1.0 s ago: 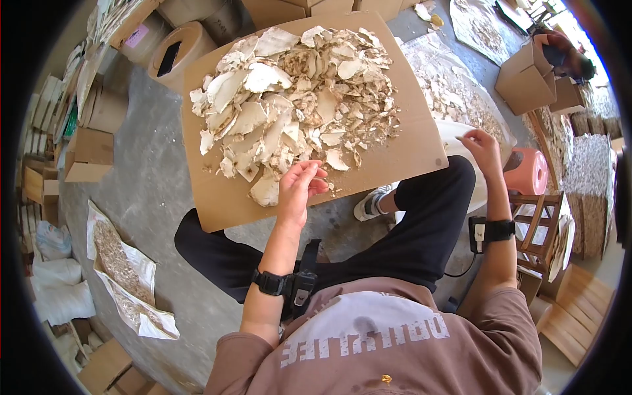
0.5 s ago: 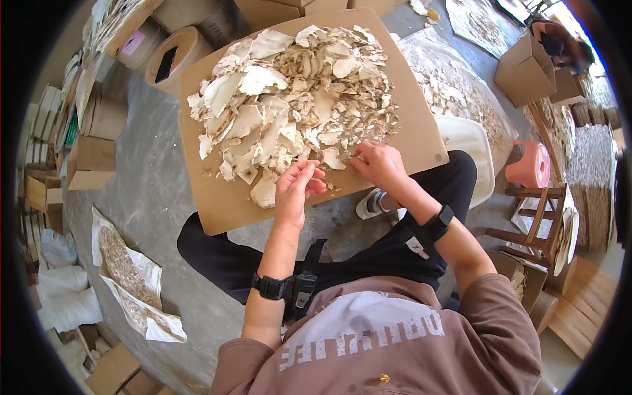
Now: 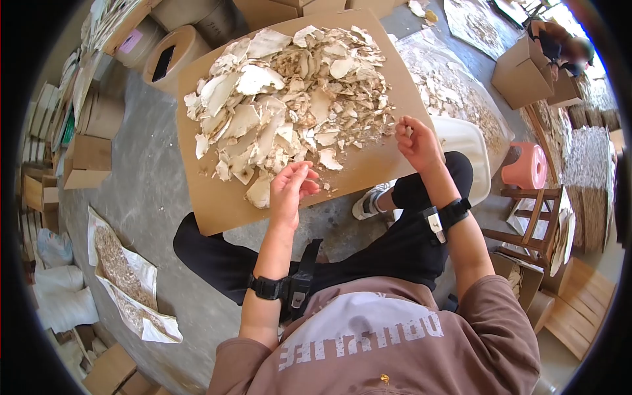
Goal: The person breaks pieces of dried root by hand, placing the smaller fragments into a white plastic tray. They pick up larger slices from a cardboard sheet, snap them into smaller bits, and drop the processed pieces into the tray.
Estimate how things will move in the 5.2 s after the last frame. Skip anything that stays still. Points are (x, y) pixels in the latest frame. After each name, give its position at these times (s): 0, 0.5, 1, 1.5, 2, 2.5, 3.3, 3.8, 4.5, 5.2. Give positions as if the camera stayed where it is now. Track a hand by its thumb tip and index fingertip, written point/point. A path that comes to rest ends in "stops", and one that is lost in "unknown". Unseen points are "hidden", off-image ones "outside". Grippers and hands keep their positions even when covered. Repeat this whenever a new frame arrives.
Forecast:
small dried root slice: hidden hidden hidden (378, 84) (388, 91) (340, 151) (331, 150) (394, 141) hidden hidden
larger pale dried root slice: hidden hidden hidden hidden hidden hidden hidden hidden (357, 88) (331, 155)
left hand: (304, 168)/(311, 166) (304, 169)/(310, 166) (313, 170)/(318, 168) (316, 170)/(322, 169) (325, 169)/(330, 167) (336, 153)/(340, 154) (326, 152)/(324, 152) (334, 161)/(339, 144) (324, 175)/(325, 161) (330, 162)/(331, 157)
right hand: (407, 119)/(399, 122) (398, 128)/(396, 128) (486, 135)/(481, 131) (379, 88)/(386, 81) (399, 100)/(398, 102) (353, 150)/(351, 149) (343, 151)/(346, 147) (407, 149)/(405, 146) (365, 96)/(369, 92) (351, 156)/(346, 156)

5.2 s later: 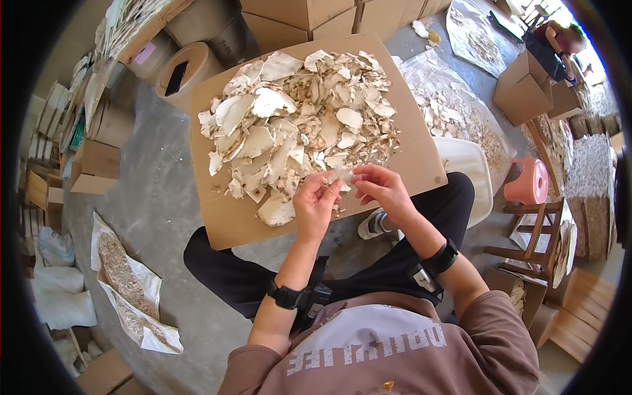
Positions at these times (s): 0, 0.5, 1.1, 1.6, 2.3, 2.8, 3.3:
larger pale dried root slice: (341, 178) (335, 181) (329, 186) (333, 182) (333, 173) (332, 171) (338, 171)
left hand: (340, 184)/(340, 179) (323, 188)/(326, 178) (324, 188)/(317, 182) (332, 196)/(333, 180) (331, 184)/(328, 178) (335, 184)/(325, 184) (338, 183)/(337, 174)
right hand: (359, 179)/(354, 178) (348, 200)/(344, 208) (341, 205)/(338, 208) (354, 187)/(354, 187) (349, 183)/(342, 185) (350, 178)/(348, 174) (374, 166)/(365, 169)

